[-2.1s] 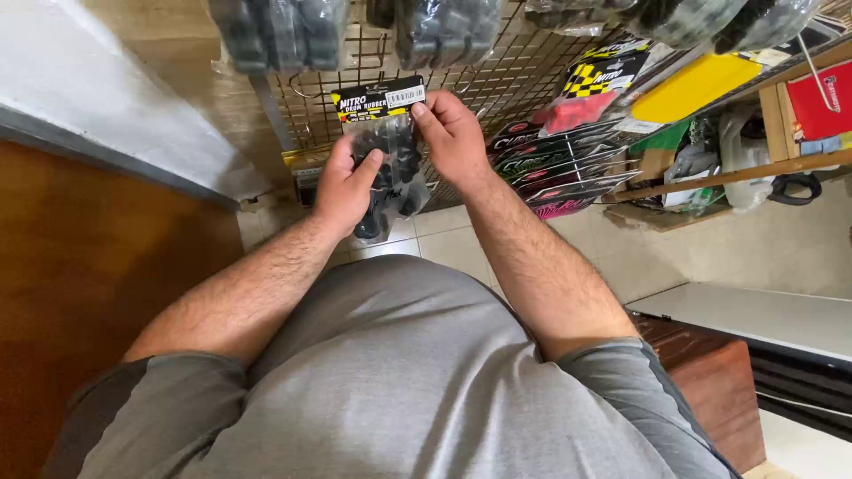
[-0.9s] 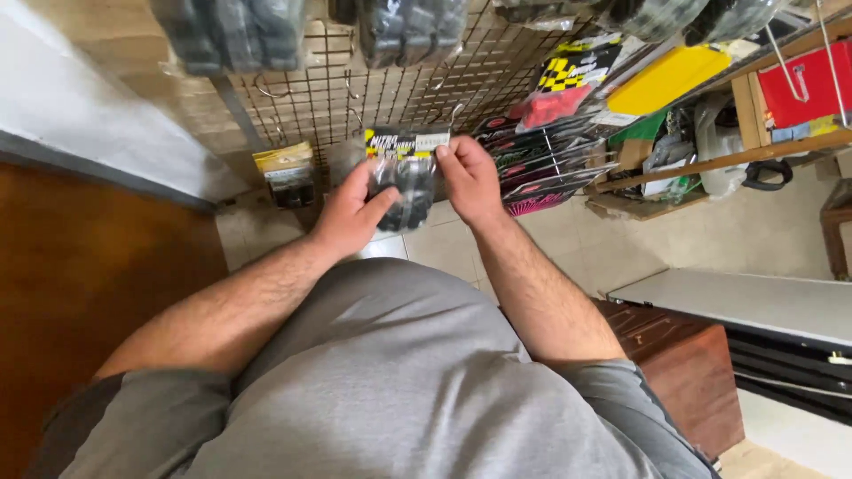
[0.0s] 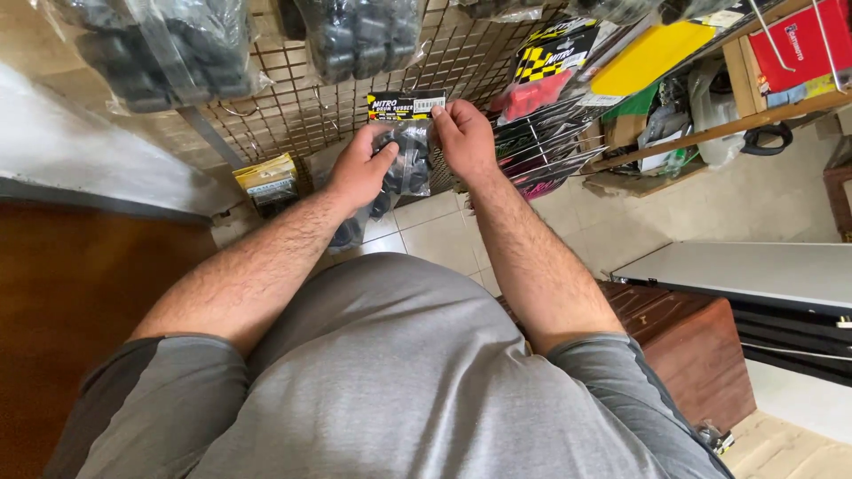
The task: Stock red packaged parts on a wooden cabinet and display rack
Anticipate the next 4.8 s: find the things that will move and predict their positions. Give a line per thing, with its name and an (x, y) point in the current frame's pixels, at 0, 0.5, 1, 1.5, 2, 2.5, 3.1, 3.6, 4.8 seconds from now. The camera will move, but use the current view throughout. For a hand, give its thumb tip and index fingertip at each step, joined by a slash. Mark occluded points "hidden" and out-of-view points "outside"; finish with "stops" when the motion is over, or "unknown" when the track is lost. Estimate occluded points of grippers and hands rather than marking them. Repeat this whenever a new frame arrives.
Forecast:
Nitro rubber parts packet with barcode sticker: (405, 138) (403, 123) (404, 106) (404, 106) (404, 106) (404, 106) (404, 106) (404, 106) hidden
Nitro packet of small black rubber parts: (714, 436) (714, 436) (714, 436) (714, 436) (726, 443) (718, 416) (691, 313) (473, 185) (398, 124)
left hand: (396, 145)/(392, 129) (395, 140)/(382, 127) (443, 240)/(449, 218) (573, 263)/(578, 261) (584, 266)/(586, 261) (584, 268)/(585, 262) (570, 254)/(573, 245) (452, 222)/(445, 189) (387, 162)/(375, 149)
right hand: (436, 107)/(436, 128) (442, 197)/(446, 188) (553, 347)/(559, 340) (690, 466)/(701, 468) (703, 433)/(717, 450) (707, 425)/(705, 428) (699, 344)/(702, 339) (513, 191)/(509, 188) (436, 102)/(433, 103)

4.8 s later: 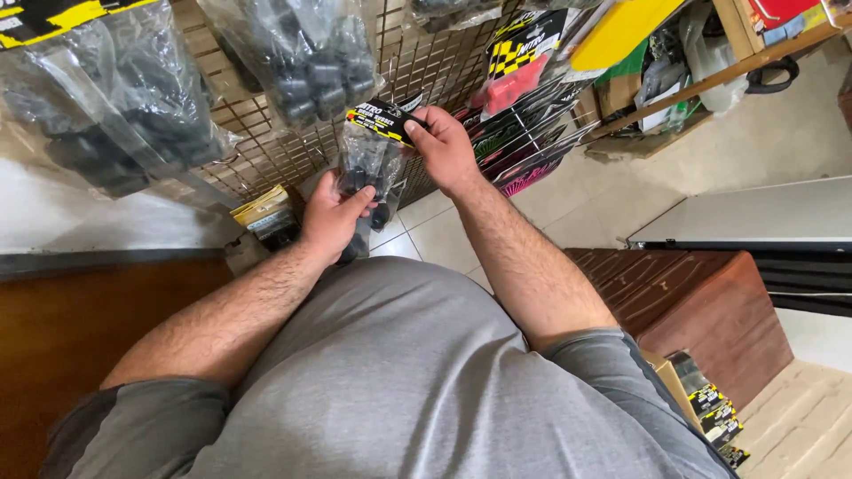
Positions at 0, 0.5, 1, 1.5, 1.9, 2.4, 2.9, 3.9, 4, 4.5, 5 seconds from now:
Nitro packet of small black rubber parts: (373, 157) (382, 148) (401, 136) stops
Nitro packet of black rubber blocks: hidden hidden hidden hidden hidden hidden (730, 413) (567, 281) (532, 269) (431, 249) (388, 264)
left hand: (371, 188)/(358, 177) (373, 174)/(360, 168) (363, 161)/(332, 157) (384, 189)/(375, 154) (471, 231)/(490, 216) (521, 263)/(533, 251) (553, 272)/(562, 262) (513, 294)/(528, 227) (489, 292)/(507, 239) (401, 283)/(397, 238) (370, 296)/(359, 254)
right hand: (408, 124)/(405, 125) (423, 122)/(414, 124) (416, 144)/(424, 120) (610, 320)/(604, 308) (719, 410)/(721, 406) (705, 414)/(726, 437) (726, 426)/(722, 426) (608, 302)/(604, 297) (576, 283)/(571, 281) (473, 237)/(472, 233) (428, 250)/(423, 240)

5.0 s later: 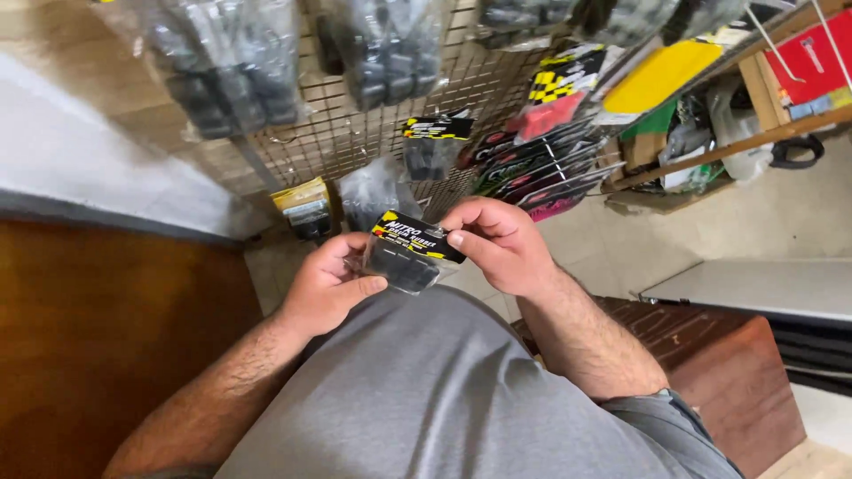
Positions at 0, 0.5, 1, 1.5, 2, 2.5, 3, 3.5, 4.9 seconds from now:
Nitro packet of black rubber blocks: (407, 253) (346, 240) (297, 187) (291, 190) (299, 187) (300, 179) (298, 180) (302, 178) hidden
left hand: (385, 283)/(381, 243) (338, 273)/(326, 242) (287, 218)/(266, 191) (289, 221)/(262, 175) (301, 219)/(294, 148) (299, 186)/(296, 172) (297, 178)/(296, 162) (299, 175)/(298, 162) (510, 266)/(512, 261)
right hand: (448, 241)/(445, 232) (371, 217)/(375, 219) (326, 156)/(328, 157) (312, 165)/(313, 162) (322, 158)/(322, 156) (317, 147)/(317, 155) (308, 150)/(310, 160) (315, 147)/(314, 150) (580, 353)/(580, 351)

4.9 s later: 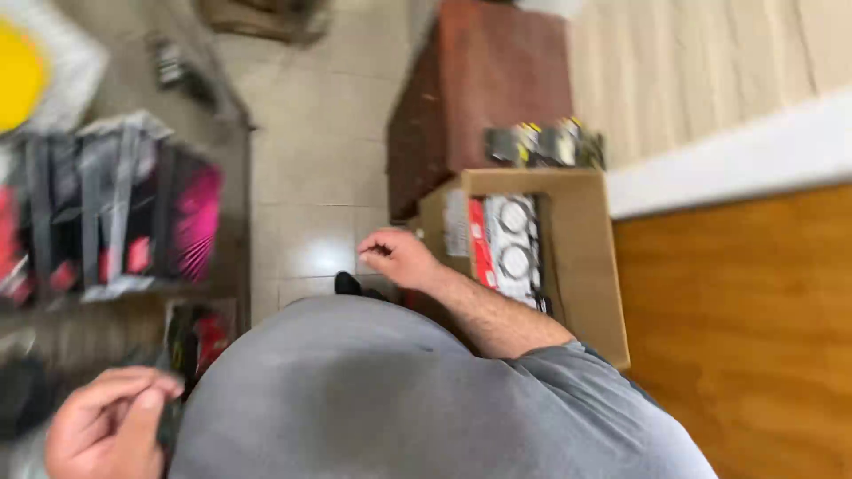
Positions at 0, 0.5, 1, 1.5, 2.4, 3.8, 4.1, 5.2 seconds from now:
Nitro packet of black rubber blocks: (509, 144) (509, 144) (512, 147) (488, 118) (112, 453) outside outside outside
left hand: (157, 384)/(147, 385) (301, 262)/(299, 259) (284, 280)/(283, 275) (213, 361)/(211, 351) outside/(99, 448) outside outside outside
right hand: (361, 256)/(359, 253) (547, 150)/(557, 139) (537, 165)/(548, 150) (503, 124)/(504, 129) (125, 402)/(98, 396) outside outside outside

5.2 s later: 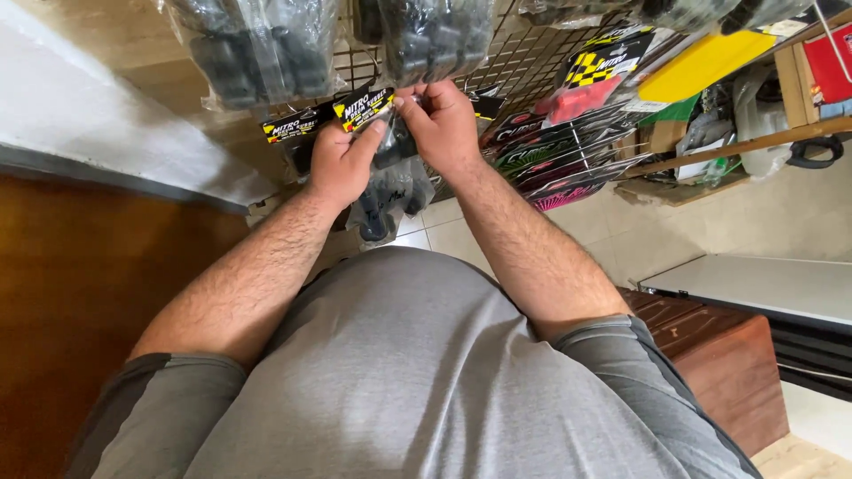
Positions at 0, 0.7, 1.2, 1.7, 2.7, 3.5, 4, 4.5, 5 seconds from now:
Nitro packet of black rubber blocks: (377, 126) (382, 109) (382, 109) (382, 109) (382, 109) (382, 109) hidden hidden hidden
Nitro rubber blocks packet with white label: (704, 477) (704, 477) (704, 477) (710, 475) (729, 349) (480, 231) (390, 124) (384, 120) (382, 111)
left hand: (379, 125)/(381, 138) (401, 225)/(372, 175) (503, 221)/(508, 214) (578, 263)/(588, 261) (588, 268)/(591, 260) (444, 252)/(447, 219) (373, 158)/(370, 134) (374, 154)/(370, 131) (403, 189)/(405, 186)
right hand: (399, 100)/(404, 96) (410, 141)/(414, 112) (586, 318)/(589, 312) outside (779, 388)/(771, 390) (482, 244)/(514, 206) (428, 97)/(445, 71) (407, 92)/(424, 75) (456, 161)/(468, 151)

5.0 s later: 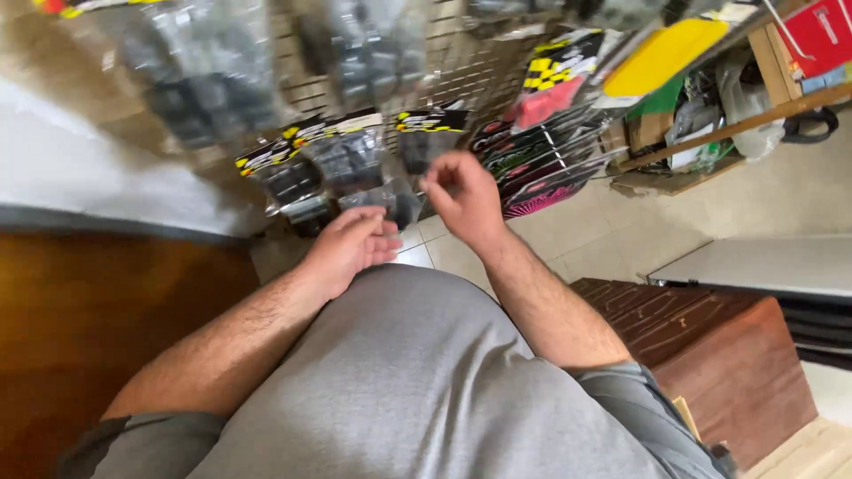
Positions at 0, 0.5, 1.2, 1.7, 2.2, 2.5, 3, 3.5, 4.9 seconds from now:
Nitro packet of black rubber blocks: outside outside outside (741, 406) (706, 398) (778, 406) (803, 344) (607, 279) (228, 179)
left hand: (377, 214)/(381, 210) (496, 232)/(502, 226) (587, 267)/(592, 261) (604, 269)/(606, 265) (586, 267)/(586, 261) (567, 263)/(570, 258) (556, 308)/(575, 250) (475, 284)/(477, 246) (289, 202)/(274, 185)
right hand: (422, 183)/(432, 172) (598, 335)/(601, 333) (730, 471)/outside (697, 400)/(701, 408) (678, 404)/(687, 410) (730, 403)/(738, 415) (668, 318)/(674, 309) (536, 271)/(539, 253) (310, 186)/(297, 136)

